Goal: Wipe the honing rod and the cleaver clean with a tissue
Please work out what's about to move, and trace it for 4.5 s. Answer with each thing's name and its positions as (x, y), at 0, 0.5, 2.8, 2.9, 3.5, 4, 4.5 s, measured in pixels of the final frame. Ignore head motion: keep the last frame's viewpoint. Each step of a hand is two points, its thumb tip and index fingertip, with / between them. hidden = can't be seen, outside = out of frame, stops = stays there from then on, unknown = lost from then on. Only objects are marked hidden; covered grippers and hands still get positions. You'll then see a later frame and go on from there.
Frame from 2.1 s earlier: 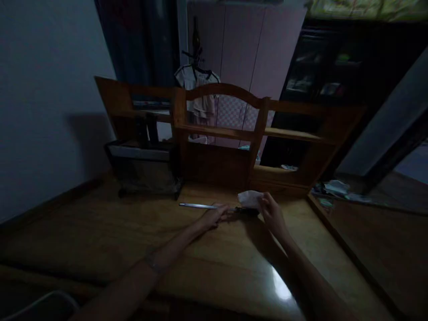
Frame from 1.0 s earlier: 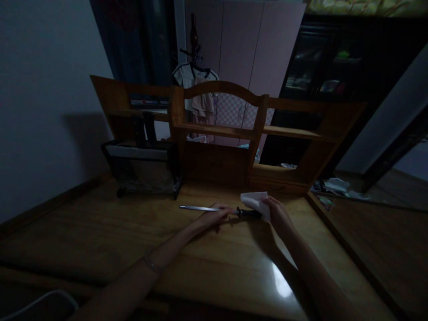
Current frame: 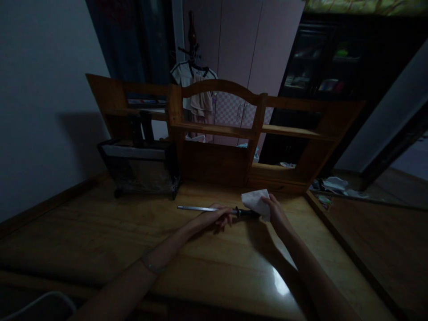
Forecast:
white tissue: (257, 202) (250, 203) (244, 205) (247, 206) (246, 206) (239, 209) (244, 207)
right hand: (264, 198)/(261, 198) (255, 204)/(251, 203) (247, 213)/(237, 203) (250, 212)/(240, 204) (251, 208)/(243, 199) (247, 215)/(237, 207) (252, 215)/(244, 209)

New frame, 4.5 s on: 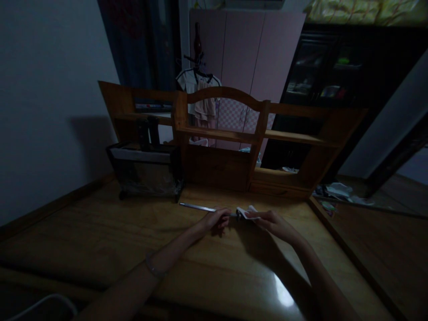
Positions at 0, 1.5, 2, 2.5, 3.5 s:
white tissue: (247, 212) (245, 218) (246, 216) (259, 205) (245, 212)
right hand: (255, 220)/(247, 214) (261, 246)/(249, 209) (264, 225)/(245, 208) (272, 211)/(260, 198) (251, 217)/(247, 220)

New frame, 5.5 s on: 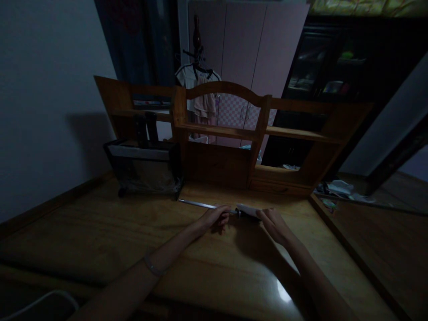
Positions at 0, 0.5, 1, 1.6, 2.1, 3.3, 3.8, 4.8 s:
white tissue: (248, 210) (256, 209) (248, 211) (262, 205) (252, 204) (255, 206) (255, 202) (236, 204)
right hand: (258, 210)/(259, 224) (263, 211)/(266, 219) (258, 210)/(259, 223) (269, 204)/(267, 212) (260, 207)/(259, 219) (260, 212)/(261, 216) (263, 208)/(262, 214) (248, 213)/(238, 216)

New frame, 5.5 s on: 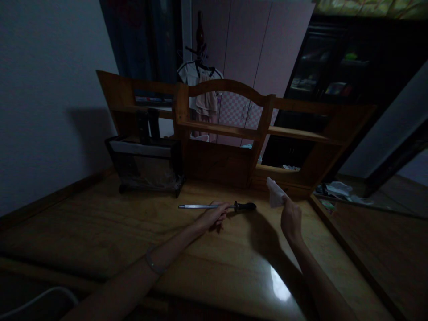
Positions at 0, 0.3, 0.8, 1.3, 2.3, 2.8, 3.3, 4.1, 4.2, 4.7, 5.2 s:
steel honing rod with black handle: (218, 207) (218, 207) (216, 204) (217, 208) (218, 209) (217, 210) (220, 214) stops
white tissue: (276, 192) (261, 195) (252, 200) (250, 198) (240, 199) (243, 203) (240, 203) (262, 193) (266, 192) (238, 204) (251, 199)
left hand: (232, 203)/(226, 210) (232, 202)/(226, 210) (225, 195)/(224, 214) (234, 204)/(227, 216) (233, 202)/(227, 214) (232, 202)/(227, 215) (235, 206)/(232, 220) stops
right hand: (286, 196)/(276, 206) (268, 201)/(260, 204) (257, 207)/(254, 213) (256, 206)/(249, 205) (253, 209)/(245, 214) (255, 203)/(247, 205) (244, 211)/(240, 202) (262, 199)/(262, 196) (267, 198)/(267, 195) (248, 212)/(240, 204) (258, 206)/(254, 202)

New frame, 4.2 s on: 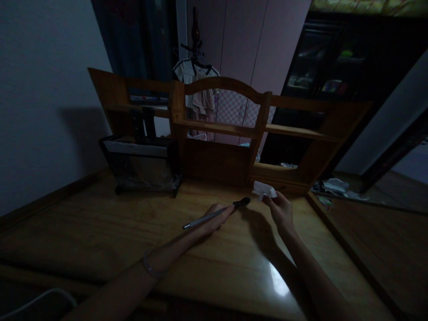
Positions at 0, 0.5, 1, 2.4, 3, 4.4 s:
white tissue: (264, 190) (237, 203) (249, 197) (242, 206) (270, 189) (265, 193)
left hand: (232, 205)/(227, 218) (234, 205)/(229, 221) (233, 206)/(229, 220) (236, 210)/(235, 222) (234, 208)/(231, 222) (233, 207)/(228, 221)
right hand: (265, 196)/(265, 193) (246, 210)/(238, 203) (256, 204)/(252, 200) (242, 210)/(243, 207) (269, 193)/(269, 192) (268, 199)/(264, 194)

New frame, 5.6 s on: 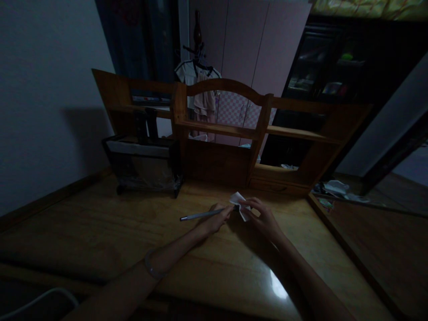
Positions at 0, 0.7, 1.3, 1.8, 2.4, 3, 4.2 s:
white tissue: (240, 204) (243, 206) (259, 193) (260, 191) (265, 192) (263, 191) (248, 200)
right hand: (246, 210)/(240, 203) (247, 207)/(244, 208) (265, 197)/(260, 194) (268, 203)/(261, 191) (259, 204)/(268, 186) (264, 200)/(263, 188) (256, 209)/(247, 199)

